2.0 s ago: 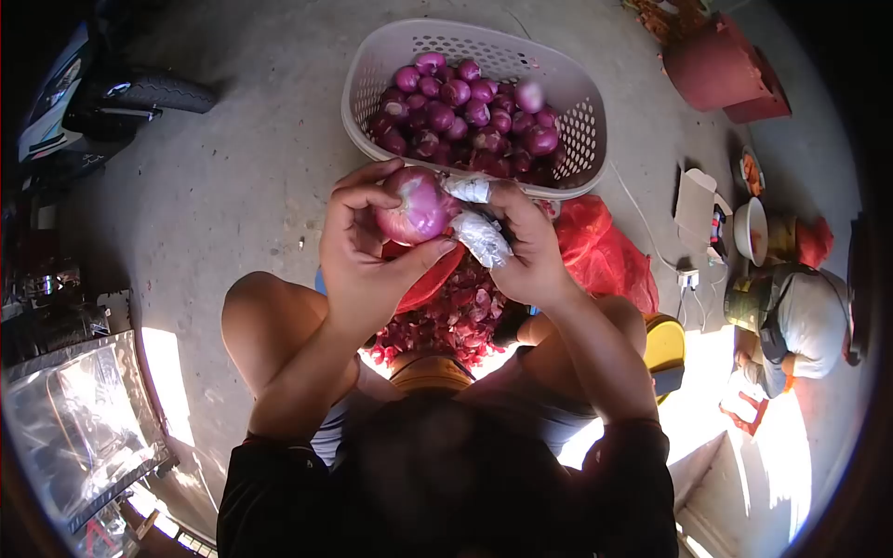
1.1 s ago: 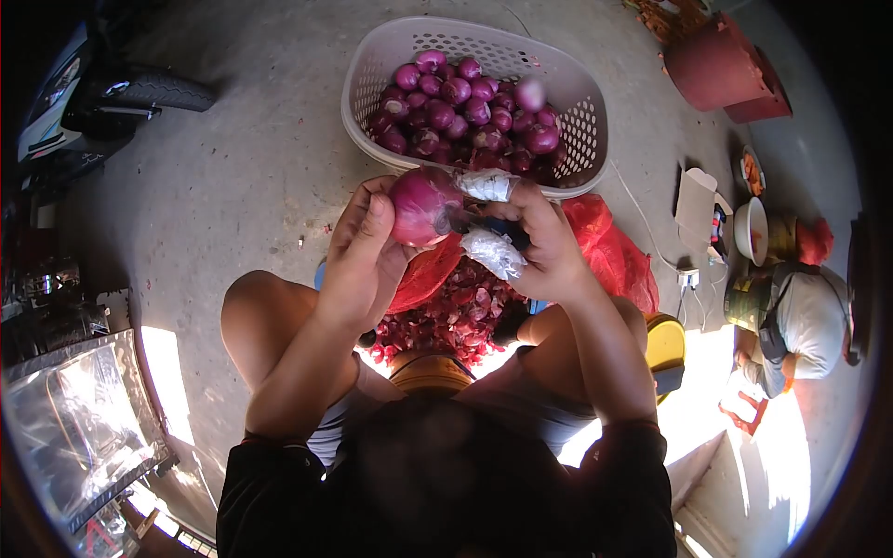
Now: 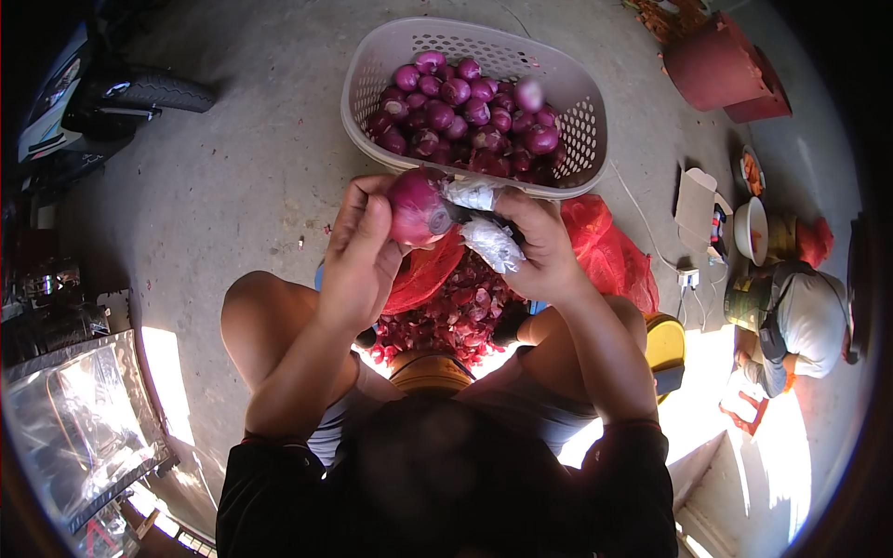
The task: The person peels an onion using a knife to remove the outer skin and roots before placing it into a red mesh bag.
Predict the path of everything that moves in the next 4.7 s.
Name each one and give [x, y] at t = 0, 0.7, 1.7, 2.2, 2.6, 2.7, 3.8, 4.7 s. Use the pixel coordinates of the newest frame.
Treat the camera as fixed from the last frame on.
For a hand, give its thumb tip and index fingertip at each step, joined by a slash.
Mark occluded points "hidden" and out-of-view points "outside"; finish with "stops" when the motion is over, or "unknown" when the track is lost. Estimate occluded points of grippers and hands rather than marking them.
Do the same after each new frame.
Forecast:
small dark-handled knife: [472, 216] [468, 218] [470, 215] [467, 218] [471, 206] [471, 204] [475, 190] [474, 191]
left hand: [385, 202]/[401, 181] [418, 225]/[394, 183] [431, 239]/[404, 188] [440, 244]/[395, 188] [439, 241]/[394, 189] unknown
right hand: [466, 244]/[466, 200] [463, 245]/[471, 195] [466, 242]/[470, 189] [459, 246]/[464, 196] [458, 232]/[465, 188] [464, 231]/[472, 183] [471, 215]/[484, 166] [475, 214]/[477, 169]

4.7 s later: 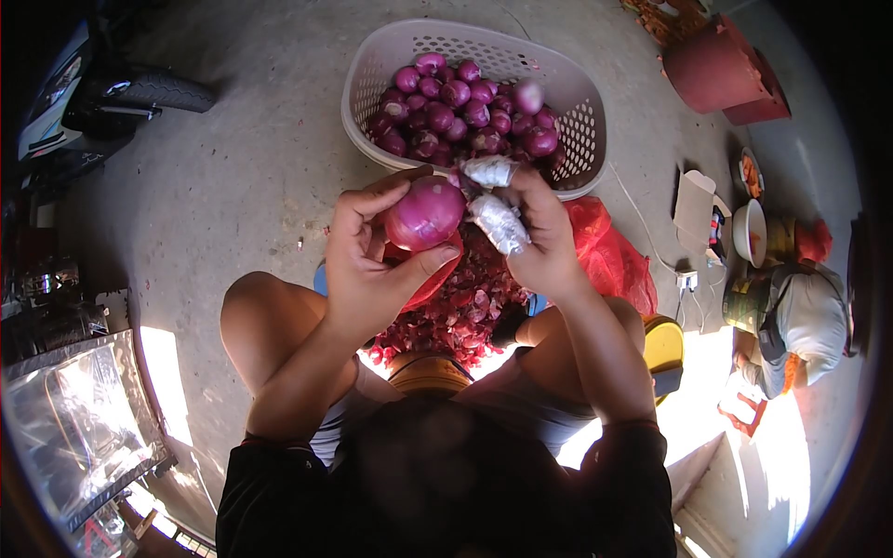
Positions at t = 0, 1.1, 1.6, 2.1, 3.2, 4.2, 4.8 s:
small dark-handled knife: [474, 191] [490, 180] [474, 221] [487, 185] [478, 216] [482, 215] [492, 199]
left hand: [448, 256]/[404, 190] [438, 254]/[398, 182] [433, 243]/[401, 179] [436, 252]/[405, 187] [441, 251]/[407, 188] [426, 245]/[406, 183] [429, 252]/[408, 175]
right hand: [475, 214]/[477, 170] [490, 207]/[493, 160] [464, 248]/[473, 196] [481, 216]/[489, 165] [471, 240]/[473, 196] [472, 238]/[474, 193] [483, 245]/[490, 180]

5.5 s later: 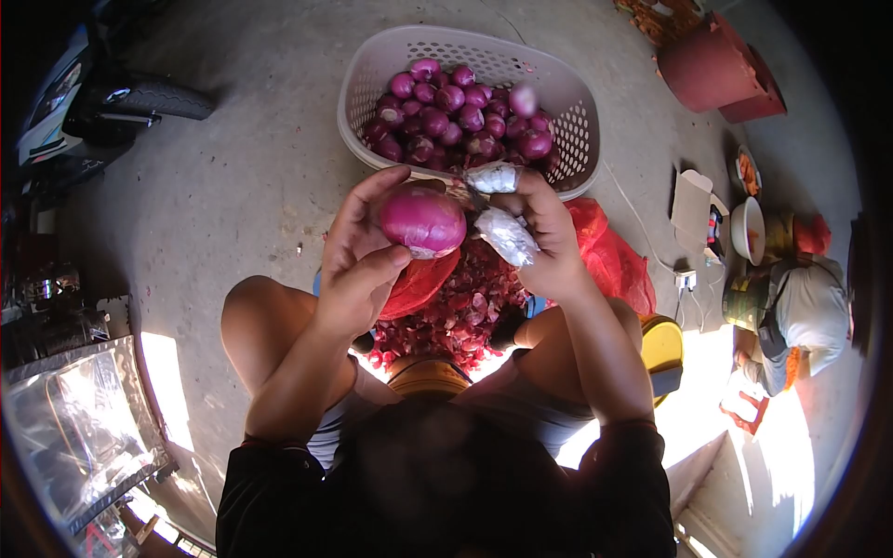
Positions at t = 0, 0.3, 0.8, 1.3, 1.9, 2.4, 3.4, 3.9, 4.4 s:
red onion: [421, 220] [414, 207] [420, 215] [420, 216] [419, 220] [426, 228] [429, 237] [416, 225] [429, 234]
small dark-handled knife: [481, 201] [475, 232] [472, 236] [475, 214] [474, 230] [482, 209] [490, 203] [477, 238] [485, 210]
left hand: [408, 250]/[404, 167] [401, 230]/[403, 168] [413, 236]/[414, 172] [414, 239]/[411, 173] [439, 260]/[408, 179] [437, 272]/[409, 187] [444, 281]/[419, 211] [434, 271]/[404, 186] [438, 278]/[417, 199]
right hand: [475, 237]/[483, 176] [472, 254]/[469, 196] [467, 260]/[465, 207] [467, 239]/[466, 198] [469, 256]/[470, 199] [476, 238]/[481, 186] [490, 238]/[498, 179] [472, 264]/[471, 211] [482, 245]/[482, 184]

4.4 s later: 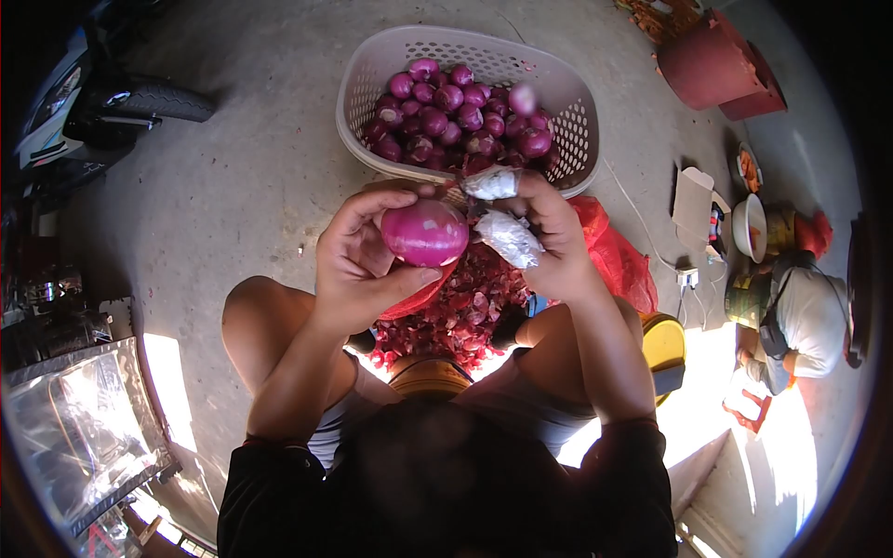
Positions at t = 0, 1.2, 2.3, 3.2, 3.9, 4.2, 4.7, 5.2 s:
red onion: [424, 233] [420, 227] [422, 230] [421, 232] [421, 219] [399, 215] [408, 207] [414, 203]
small dark-handled knife: [480, 208] [477, 230] [478, 238] [477, 239] [483, 226] [482, 223] [463, 233] [461, 236]
left hand: [434, 277]/[412, 198] [439, 262]/[412, 212] [440, 270]/[413, 210] [442, 271]/[415, 206] [425, 250]/[412, 172] [380, 211]/[400, 168] [359, 196]/[402, 181] [416, 222]/[405, 174]
right hand: [478, 244]/[477, 182] [473, 264]/[470, 201] [479, 265]/[473, 194] [470, 264]/[466, 204] [480, 251]/[480, 183] [481, 248]/[480, 176] [464, 258]/[472, 191] [469, 258]/[473, 182]

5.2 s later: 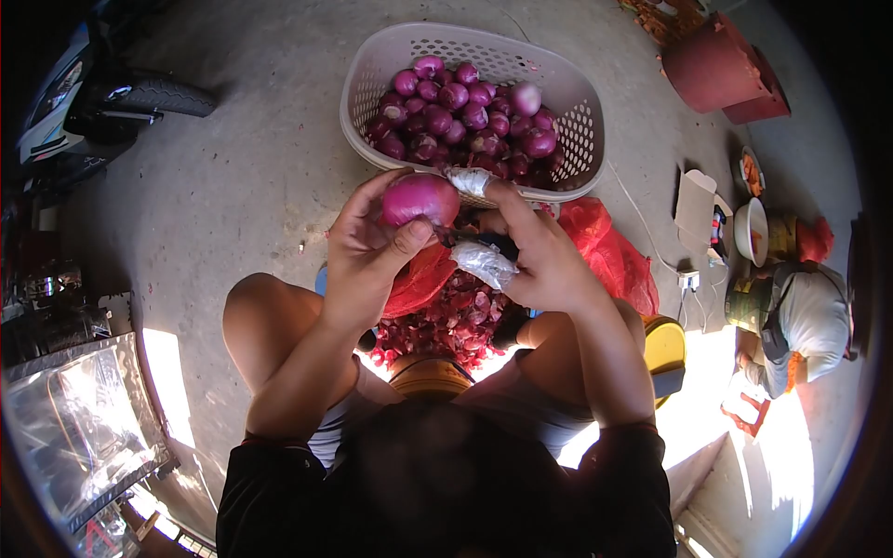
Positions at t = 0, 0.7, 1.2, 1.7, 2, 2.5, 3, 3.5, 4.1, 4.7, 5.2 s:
red onion: [420, 202] [432, 238] [422, 245] [410, 209] [412, 206] [410, 207] [412, 207] [409, 208] [410, 210] stops
small dark-handled knife: [467, 237] [496, 258] [499, 257] [472, 237] [469, 236] [467, 234] [466, 230] [468, 228] [464, 232] [463, 230] [474, 217]
left hand: [423, 222]/[411, 173] [371, 212]/[444, 202] [364, 212]/[444, 208] [390, 219]/[391, 172] [404, 225]/[391, 178] [406, 221]/[388, 182] [399, 216]/[394, 187] [405, 223]/[388, 192] [428, 240]/[377, 191] [427, 239]/[381, 191] [428, 244]/[388, 193]
right hand: [475, 259]/[481, 182] [488, 290]/[473, 190] [491, 288]/[477, 207] [481, 257]/[473, 198] [478, 270]/[466, 216] [469, 263]/[462, 215] [471, 253]/[461, 212] [468, 258]/[457, 202] [455, 258]/[462, 201] [457, 259]/[456, 208] [463, 240]/[463, 199]

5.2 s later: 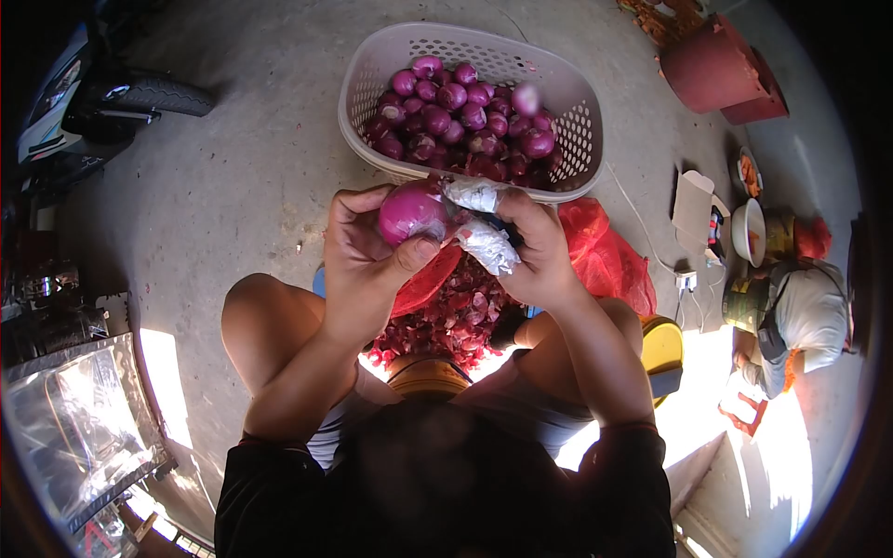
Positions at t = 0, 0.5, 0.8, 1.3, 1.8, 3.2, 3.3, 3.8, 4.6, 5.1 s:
red onion: [413, 216] [419, 208] [415, 214] [408, 210] [418, 208] [429, 247] [426, 238] [413, 211] stops
small dark-handled knife: [474, 219] [487, 219] [472, 223] [479, 243] [462, 247] [503, 257] [502, 249] [471, 238] stops
left hand: [429, 246]/[387, 195] [413, 231]/[393, 171] [433, 242]/[409, 182] [379, 205]/[385, 185] [403, 216]/[386, 189] [379, 208]/[446, 216] [369, 199]/[443, 217] [379, 213]/[393, 194] [402, 216]/[396, 201] [402, 215]/[396, 200]
right hand: [463, 241]/[463, 200] [478, 243]/[485, 164] [463, 248]/[462, 201] [474, 271]/[481, 188] [467, 269]/[472, 188] [497, 288]/[479, 213] [497, 279]/[481, 204] [478, 261]/[469, 199] [481, 261]/[462, 217] [459, 257]/[455, 212]

